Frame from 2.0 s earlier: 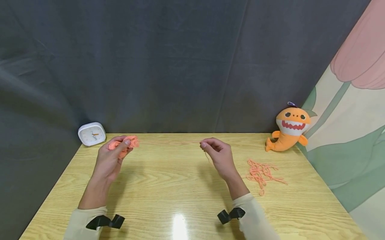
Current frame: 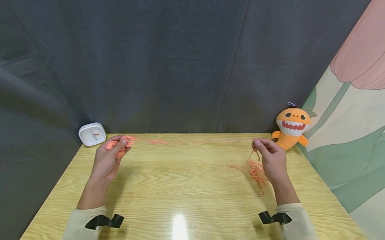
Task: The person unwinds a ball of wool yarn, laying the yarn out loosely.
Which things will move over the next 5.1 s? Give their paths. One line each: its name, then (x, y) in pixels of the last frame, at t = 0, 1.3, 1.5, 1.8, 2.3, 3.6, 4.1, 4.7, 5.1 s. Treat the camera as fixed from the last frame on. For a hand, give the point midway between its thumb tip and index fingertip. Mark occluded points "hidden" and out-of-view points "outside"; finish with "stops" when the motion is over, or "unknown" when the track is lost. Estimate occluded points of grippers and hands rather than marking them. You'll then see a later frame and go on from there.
orange yarn ball: (120, 145) (112, 143) (110, 143) (111, 143) (112, 143) (117, 143) (121, 144) (125, 145) (126, 146)
left hand: (131, 139) (122, 136) (121, 135) (121, 136) (123, 137) (128, 137) (132, 139) (136, 140) (137, 140)
right hand: (259, 141) (307, 152) (315, 155) (311, 160) (282, 164) (227, 146) (195, 146) (167, 149) (160, 154)

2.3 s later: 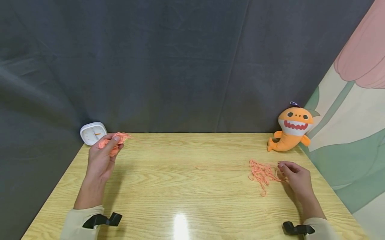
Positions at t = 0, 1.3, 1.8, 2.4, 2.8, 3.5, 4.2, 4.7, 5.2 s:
orange yarn ball: (113, 142) (117, 143) (121, 144) (126, 145) stops
left hand: (124, 136) (128, 137) (132, 138) (137, 140) stops
right hand: (284, 164) (228, 146) (196, 146) (168, 148) (161, 154) (183, 149) (211, 144) (230, 143) (246, 142)

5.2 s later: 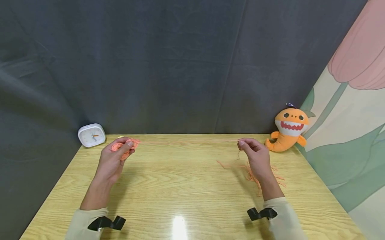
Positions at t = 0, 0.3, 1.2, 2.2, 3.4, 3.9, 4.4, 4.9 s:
right hand: (244, 142) (252, 143) (278, 143) (306, 147) (285, 159) (276, 160) (260, 149) (229, 140)

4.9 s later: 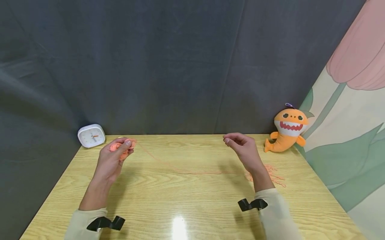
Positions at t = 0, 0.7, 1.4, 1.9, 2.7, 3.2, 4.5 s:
right hand: (229, 140) (185, 144) (156, 150) (154, 153) (186, 143) (206, 143) (247, 135)

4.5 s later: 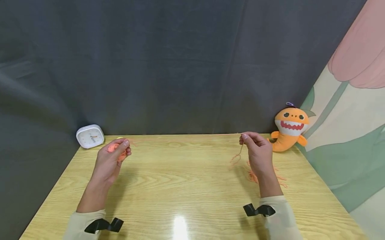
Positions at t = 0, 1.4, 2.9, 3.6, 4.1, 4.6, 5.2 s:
orange yarn ball: (120, 149) (120, 150) (120, 150) (121, 150) (124, 151) (127, 152) (128, 153)
left hand: (134, 142) (134, 142) (131, 142) (134, 144) (136, 146) (140, 147) (142, 148)
right hand: (247, 135) (293, 138) (309, 151) (273, 164) (259, 150) (205, 144) (162, 150)

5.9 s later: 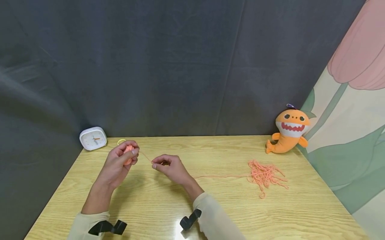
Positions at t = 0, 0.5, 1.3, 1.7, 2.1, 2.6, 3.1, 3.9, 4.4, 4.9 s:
orange yarn ball: (129, 153) (130, 152) (137, 152) (139, 155) (139, 153) (139, 152) (138, 150) (140, 152) (143, 155) (141, 154)
left hand: (142, 148) (143, 145) (145, 145) (146, 148) (150, 151) (146, 147) (144, 145) (144, 146) (150, 151) (148, 149)
right hand: (157, 164) (178, 153) (200, 148) (208, 148) (216, 146) (227, 144) (238, 144) (254, 143) (266, 139) (279, 138)

